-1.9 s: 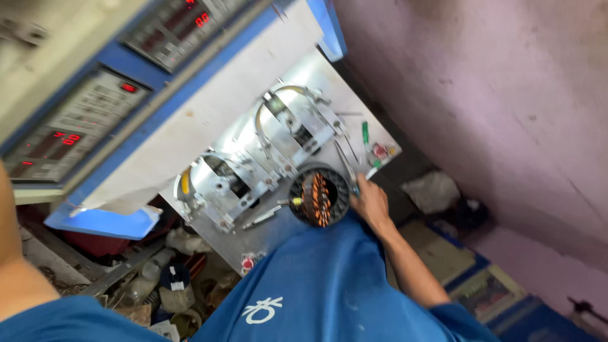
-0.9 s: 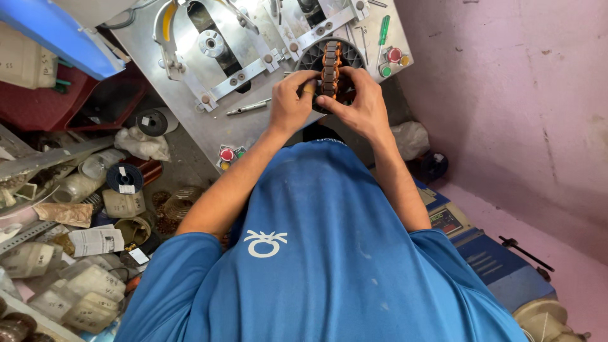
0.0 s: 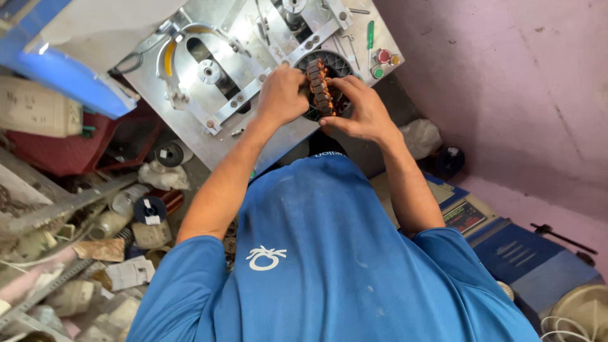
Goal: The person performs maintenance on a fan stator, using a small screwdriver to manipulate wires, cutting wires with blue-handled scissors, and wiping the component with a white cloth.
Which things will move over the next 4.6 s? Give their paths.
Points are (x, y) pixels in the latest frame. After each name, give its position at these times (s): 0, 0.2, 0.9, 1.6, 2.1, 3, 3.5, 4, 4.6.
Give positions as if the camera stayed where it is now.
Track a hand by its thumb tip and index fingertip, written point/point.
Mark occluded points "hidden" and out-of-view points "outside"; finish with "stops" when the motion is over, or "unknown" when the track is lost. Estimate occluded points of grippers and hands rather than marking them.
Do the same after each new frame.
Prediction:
copper-wound fan stator with shaft: (319, 88) (309, 92) (272, 99) (293, 97) (301, 108) (310, 62) (317, 69) stops
white plastic bag: (167, 178) (167, 178) (167, 178) (167, 178) (167, 178) (167, 178) (167, 178) (157, 196) (183, 191)
left hand: (301, 93)/(306, 87) (297, 95)/(299, 92) (310, 109)/(283, 78) (301, 87)/(291, 81) (301, 90)/(288, 89) (273, 87)/(259, 76) (166, 190)/(155, 189) (141, 194)/(141, 195) (160, 195)/(163, 196)
right hand: (321, 126)/(330, 81) (318, 125)/(328, 81) (304, 135)/(307, 85) (316, 122)/(311, 74) (323, 122)/(311, 80) (309, 103)/(301, 59) (198, 157)/(194, 153) (142, 166)/(132, 158) (164, 182)/(165, 172)

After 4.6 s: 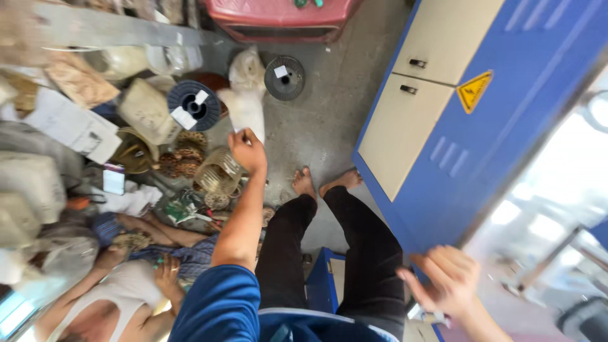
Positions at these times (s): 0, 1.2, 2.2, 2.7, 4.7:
white plastic bag: (246, 112) (473, 281) (463, 256) (485, 293) outside
left hand: (247, 127)/(246, 128) outside (483, 307)/(490, 306) (501, 330)/(508, 332) unknown
right hand: (402, 269)/(417, 262) outside/(550, 339) (483, 296)/(485, 296) outside/(486, 336) outside

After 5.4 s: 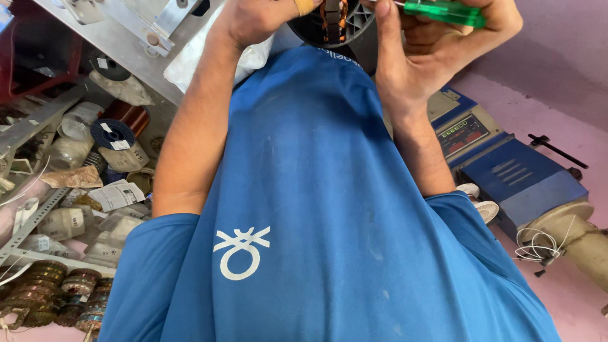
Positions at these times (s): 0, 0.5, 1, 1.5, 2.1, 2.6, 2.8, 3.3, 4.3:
copper-wound fan stator with shaft: (333, 16) (336, 8) outside stops
white plastic bag: (217, 59) (217, 59) (217, 59) (229, 48) (235, 54) (236, 50) (233, 50) (205, 85) (227, 43)
green-handled screwdriver: (437, 11) (450, 8) (465, 5) (432, 50) (420, 58) (396, 74) (397, 72) (344, 100) hidden

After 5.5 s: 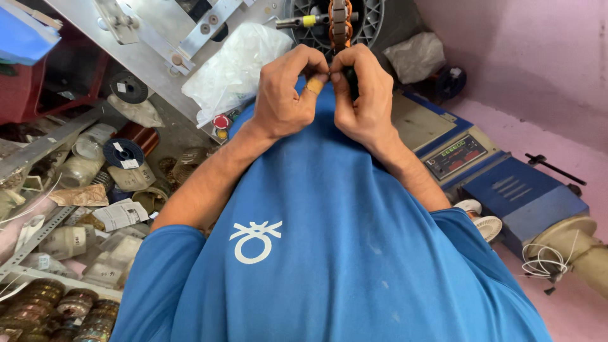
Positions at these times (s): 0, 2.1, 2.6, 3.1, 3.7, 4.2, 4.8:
copper-wound fan stator with shaft: (340, 21) hidden hidden (330, 40) (345, 40) stops
green-handled screwdriver: (351, 82) (390, 27) (391, 35) (392, 43) (429, 35) (398, 52) (374, 60)
right hand: (338, 70)/(339, 66) (358, 28)/(368, 30) unknown

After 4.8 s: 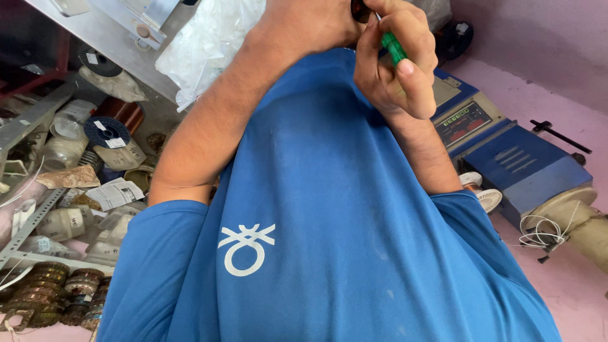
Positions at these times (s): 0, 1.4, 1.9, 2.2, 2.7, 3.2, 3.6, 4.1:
copper-wound fan stator with shaft: (359, 10) hidden (364, 16) (364, 17) outside stops
white plastic bag: (207, 49) (207, 49) (207, 49) (207, 49) (229, 39) (236, 36) (243, 33) (211, 47)
green-handled screwdriver: (392, 48) (419, 46) (453, 29) (473, 19) (507, 2) (421, 17) (436, 19) (364, 82)
right hand: (373, 15)/(409, 69) (392, 18)/(441, 57) outside unknown

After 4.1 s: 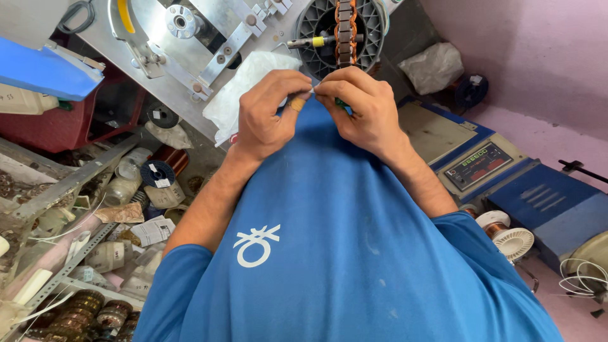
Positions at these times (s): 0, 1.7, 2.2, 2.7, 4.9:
copper-wound fan stator with shaft: (346, 33) hidden hidden (338, 55) hidden
green-handled screwdriver: (344, 105) (375, 68) (365, 60) (388, 39) (402, 61)
right hand: (320, 98)/(320, 87) (356, 45)/(361, 43) (356, 48)/(350, 40) (357, 41)/(365, 42) (374, 56)/(412, 74)

